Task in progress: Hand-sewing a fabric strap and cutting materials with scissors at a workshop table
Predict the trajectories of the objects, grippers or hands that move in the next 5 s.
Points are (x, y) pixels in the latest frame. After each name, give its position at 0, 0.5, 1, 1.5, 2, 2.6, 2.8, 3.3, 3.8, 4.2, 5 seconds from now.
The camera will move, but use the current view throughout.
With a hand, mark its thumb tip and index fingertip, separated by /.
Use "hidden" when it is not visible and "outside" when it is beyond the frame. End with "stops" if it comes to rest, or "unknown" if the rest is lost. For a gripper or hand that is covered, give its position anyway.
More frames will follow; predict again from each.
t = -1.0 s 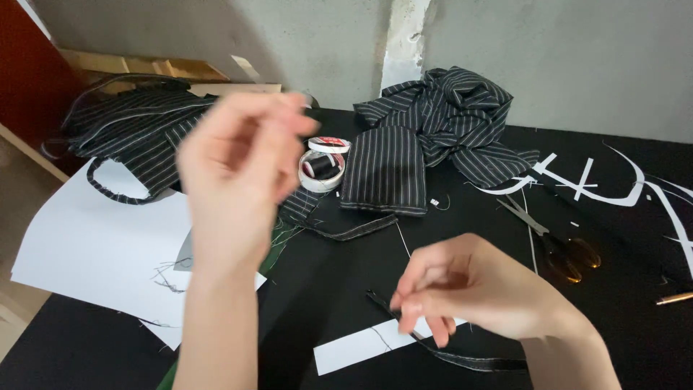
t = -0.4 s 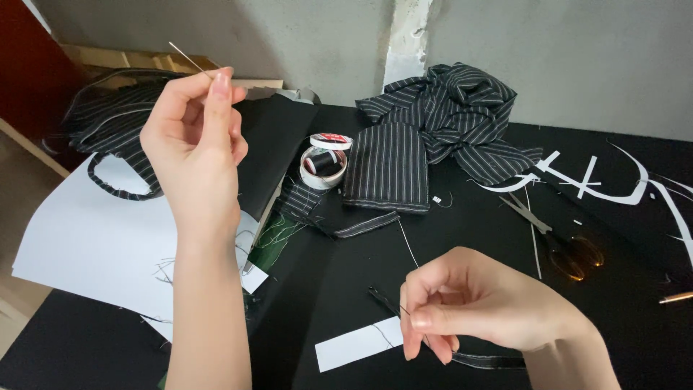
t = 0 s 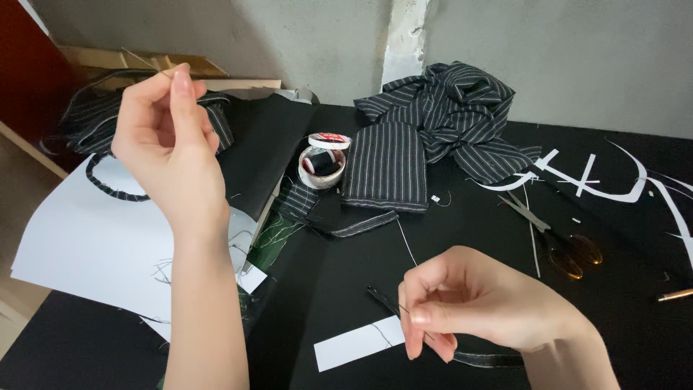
sewing needle with black thread: (144, 61) (150, 66) (457, 191) (469, 189) (478, 187) (465, 186) (463, 185) (460, 183) (468, 193) (456, 182) (451, 178)
left hand: (180, 77)/(190, 77) (186, 83)/(196, 83) (449, 227)/(453, 231) (483, 235)/(497, 235) (477, 221)/(485, 225) (458, 215)/(470, 217) (458, 213)/(468, 219) (454, 214)/(466, 217) (463, 225)/(472, 231) (453, 216)/(464, 218) (448, 208)/(459, 211)
right hand: (404, 313)/(415, 347) (411, 306)/(421, 337) (500, 225)/(489, 252) (519, 202)/(505, 214) (495, 195)/(482, 200) (472, 209)/(481, 221) (469, 211)/(474, 215) (465, 232)/(482, 233) (488, 240)/(516, 245) (515, 224)/(550, 228) (456, 249)/(455, 259)

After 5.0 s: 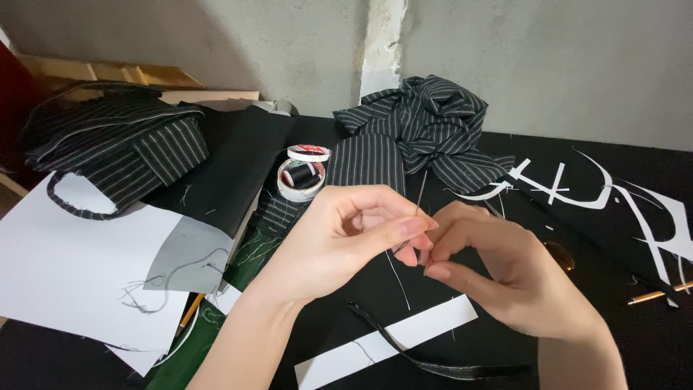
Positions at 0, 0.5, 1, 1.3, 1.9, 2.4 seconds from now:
narrow black fabric strap: (417, 363) (417, 363) (417, 363) (417, 363) (401, 363) (409, 310)
left hand: (419, 224)/(430, 227) (419, 216)/(425, 219) (465, 252)/(473, 260) (475, 285)/(470, 271) (375, 297)/(374, 274) (442, 251)/(435, 196)
right hand: (428, 266)/(428, 275) (464, 259)/(465, 266) (496, 276)/(475, 252) (499, 263)/(495, 270) (515, 252)/(497, 258) (458, 234)/(440, 247)

